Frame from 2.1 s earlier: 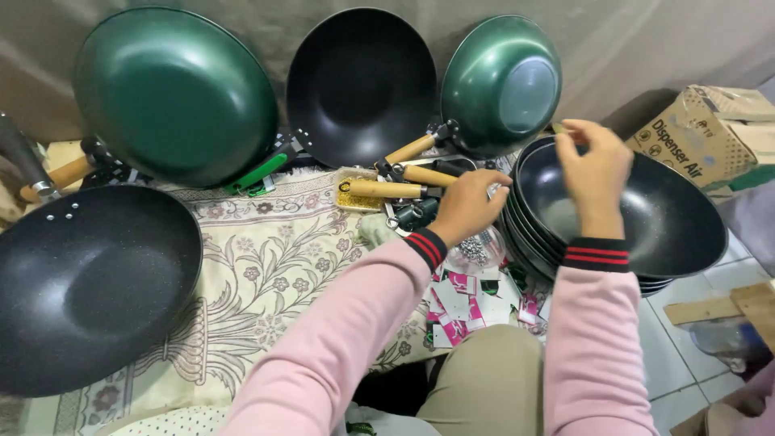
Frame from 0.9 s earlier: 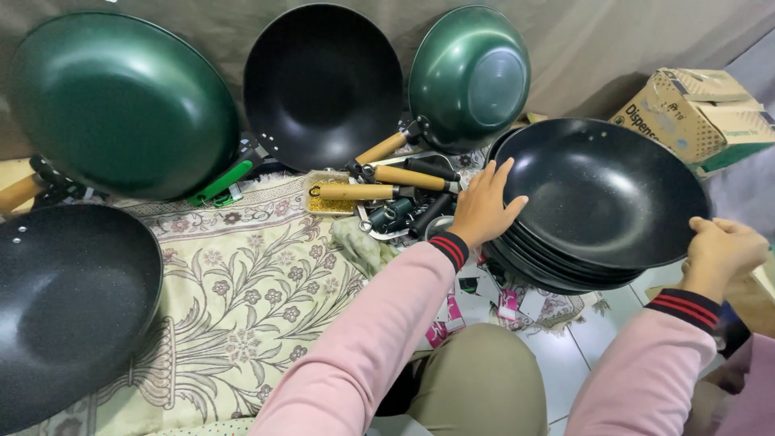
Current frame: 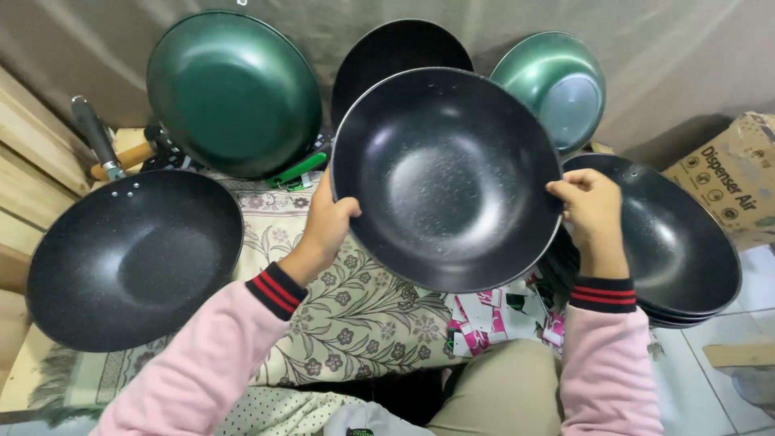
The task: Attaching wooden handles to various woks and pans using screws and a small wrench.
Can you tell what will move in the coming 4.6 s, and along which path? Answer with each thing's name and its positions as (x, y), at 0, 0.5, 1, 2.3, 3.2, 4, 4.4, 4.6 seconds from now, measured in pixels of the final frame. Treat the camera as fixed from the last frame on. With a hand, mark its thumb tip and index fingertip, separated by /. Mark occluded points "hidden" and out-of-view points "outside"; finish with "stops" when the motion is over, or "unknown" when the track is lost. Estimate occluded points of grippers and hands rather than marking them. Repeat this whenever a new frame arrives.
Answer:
black wok with dark green exterior, no handle: (446, 179) (343, 269) (341, 283) (347, 281) (339, 284) (337, 288) stops
left hand: (354, 214)/(351, 158) (259, 272)/(255, 246) (262, 276)/(243, 252) (307, 257)/(295, 214) (312, 250)/(306, 205) (305, 254)/(305, 208) stops
right hand: (551, 185)/(561, 181) (432, 241)/(439, 246) (423, 255)/(429, 257) (428, 233)/(423, 224) (423, 250)/(424, 246) (417, 247)/(422, 246) (417, 245)/(423, 246) (433, 229)/(440, 232)

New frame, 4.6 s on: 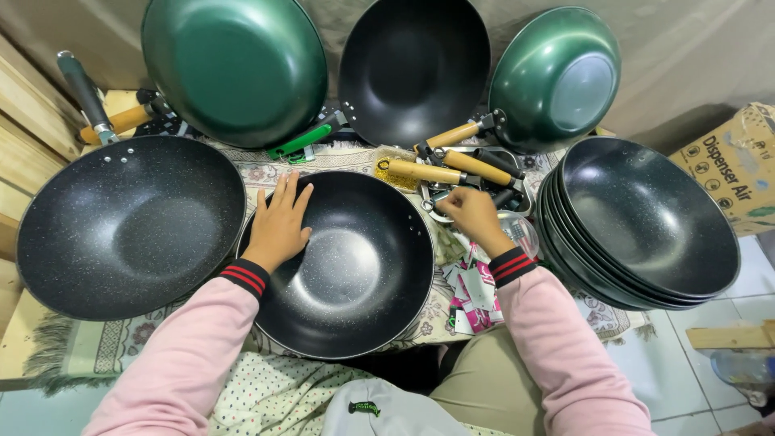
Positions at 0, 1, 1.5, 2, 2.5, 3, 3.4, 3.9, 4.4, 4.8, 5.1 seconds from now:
wooden handle with hanging loop: (425, 172) (427, 173) (437, 176) (438, 168) (475, 136) (481, 155) (485, 159) (485, 160) (483, 161) stops
metal handle bracket: hidden hidden hidden hidden hidden hidden hidden (446, 183) (438, 171) (435, 166) (437, 164)
left hand: (307, 230)/(309, 186) (425, 200)/(426, 181) (414, 179)/(401, 150) (411, 176)/(404, 143) (445, 145)/(427, 117) (451, 160)/(430, 131) (444, 178)/(443, 159) (440, 193)/(442, 185) (436, 186)/(437, 185) (439, 182)/(437, 185) (439, 179)/(439, 181)
right hand: (440, 207)/(447, 211) (487, 196)/(484, 185) (483, 200)/(481, 181) (487, 177)/(485, 170) (532, 168)/(528, 161) (529, 188)/(532, 169) (521, 194)/(524, 177) (519, 194)/(519, 180) (518, 173)/(521, 158) (509, 167)/(512, 157) (511, 173)/(515, 158)

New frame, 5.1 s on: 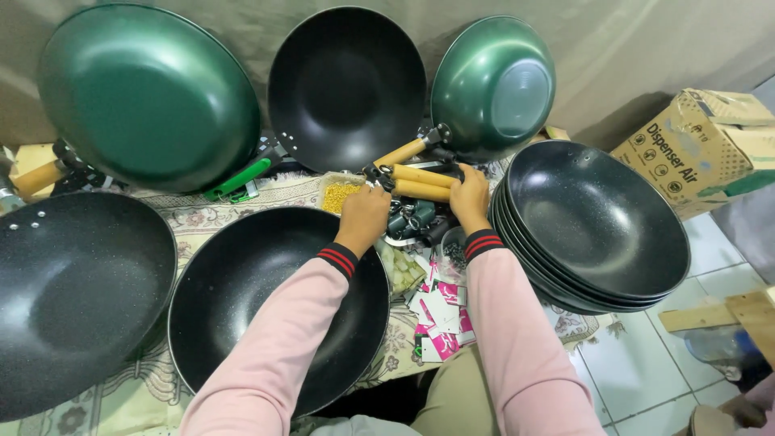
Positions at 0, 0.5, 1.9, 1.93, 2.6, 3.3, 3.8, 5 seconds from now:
black wok with dark green exterior, no handle: (277, 311) (277, 311) (277, 311) (277, 311) (277, 311) (286, 303) (274, 289) (243, 270)
metal handle bracket: (378, 185) (373, 186) (373, 209) (373, 209) (371, 218) (378, 201) (353, 198) (364, 191)
left hand: (383, 200)/(383, 202) (363, 182)/(364, 181) (365, 219)/(362, 211) (365, 219)/(361, 211) (359, 227)/(358, 225) (394, 292)/(368, 261) (351, 311)/(368, 268) (261, 297)/(255, 297)
right hand: (458, 181)/(460, 167) (412, 190)/(401, 172) (375, 212)/(375, 201) (375, 213)/(375, 202) (375, 225)/(378, 219) (377, 211)/(378, 207) (344, 196)/(342, 191) (351, 194)/(343, 184)

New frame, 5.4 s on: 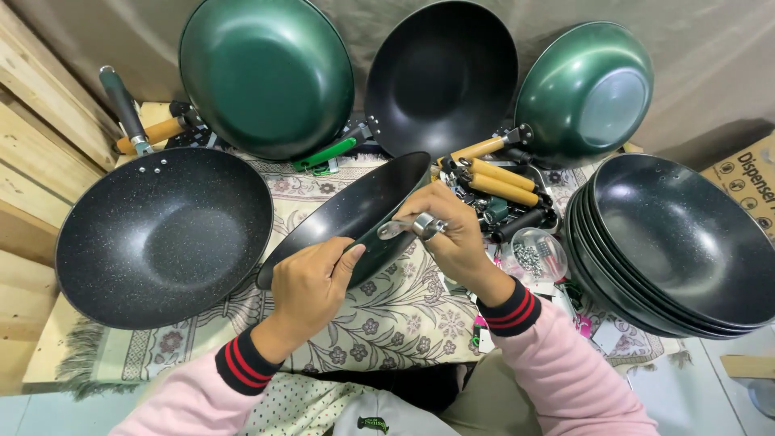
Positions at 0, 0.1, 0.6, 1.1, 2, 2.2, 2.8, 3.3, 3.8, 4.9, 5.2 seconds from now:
metal handle bracket: (409, 226) (403, 231) (393, 240) (394, 241) (386, 244) (383, 247) (381, 248) stops
left hand: (358, 239)/(353, 253) (357, 239)/(353, 252) (355, 238)/(351, 251) (355, 235)/(353, 249) (360, 245)/(352, 249) (363, 248)/(355, 251) (360, 246)/(351, 254) (358, 243)/(352, 253) (368, 259)/(351, 259) stops
right hand: (401, 217)/(395, 218) (397, 221)/(391, 225) (387, 229)/(387, 229) (388, 229)/(386, 230) (382, 226)/(387, 230) (382, 234)/(384, 238) (381, 236)/(383, 235) (378, 236)/(381, 236) (377, 237)/(380, 238) (385, 254)/(382, 222) (386, 255)/(387, 228)

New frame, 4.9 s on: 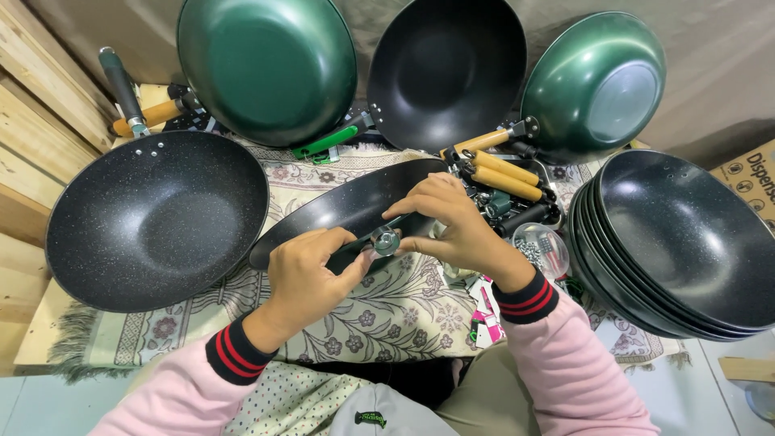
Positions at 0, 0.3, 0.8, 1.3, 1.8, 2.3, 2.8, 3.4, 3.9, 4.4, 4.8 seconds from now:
black wok with dark green exterior, no handle: (351, 220) (351, 222) (351, 223) (351, 223) (352, 224) (352, 225) (354, 224) (353, 224) (355, 214) (367, 206) (369, 203)
metal handle bracket: (385, 242) (386, 245) (387, 246) (388, 246) (390, 248) (391, 250) (392, 250) (388, 256) (375, 232) (364, 221) (365, 223)
left hand: (369, 247)/(353, 255) (368, 249)/(353, 256) (367, 250)/(356, 256) (369, 250)/(356, 257) (371, 251)/(358, 258) (365, 246)/(359, 252) (368, 248)/(360, 255) (380, 257)/(362, 265) (376, 241)/(348, 260) (373, 230)/(342, 252) (376, 233)/(344, 250)
right hand: (389, 246)/(387, 213) (390, 247)/(392, 219) (390, 247)/(393, 220) (389, 247)/(394, 221) (391, 247)/(393, 224) (390, 250)/(396, 231) (390, 252)/(396, 231) (386, 254)/(391, 234) (447, 193)/(456, 158) (536, 235)/(539, 232) (532, 253)/(533, 246)

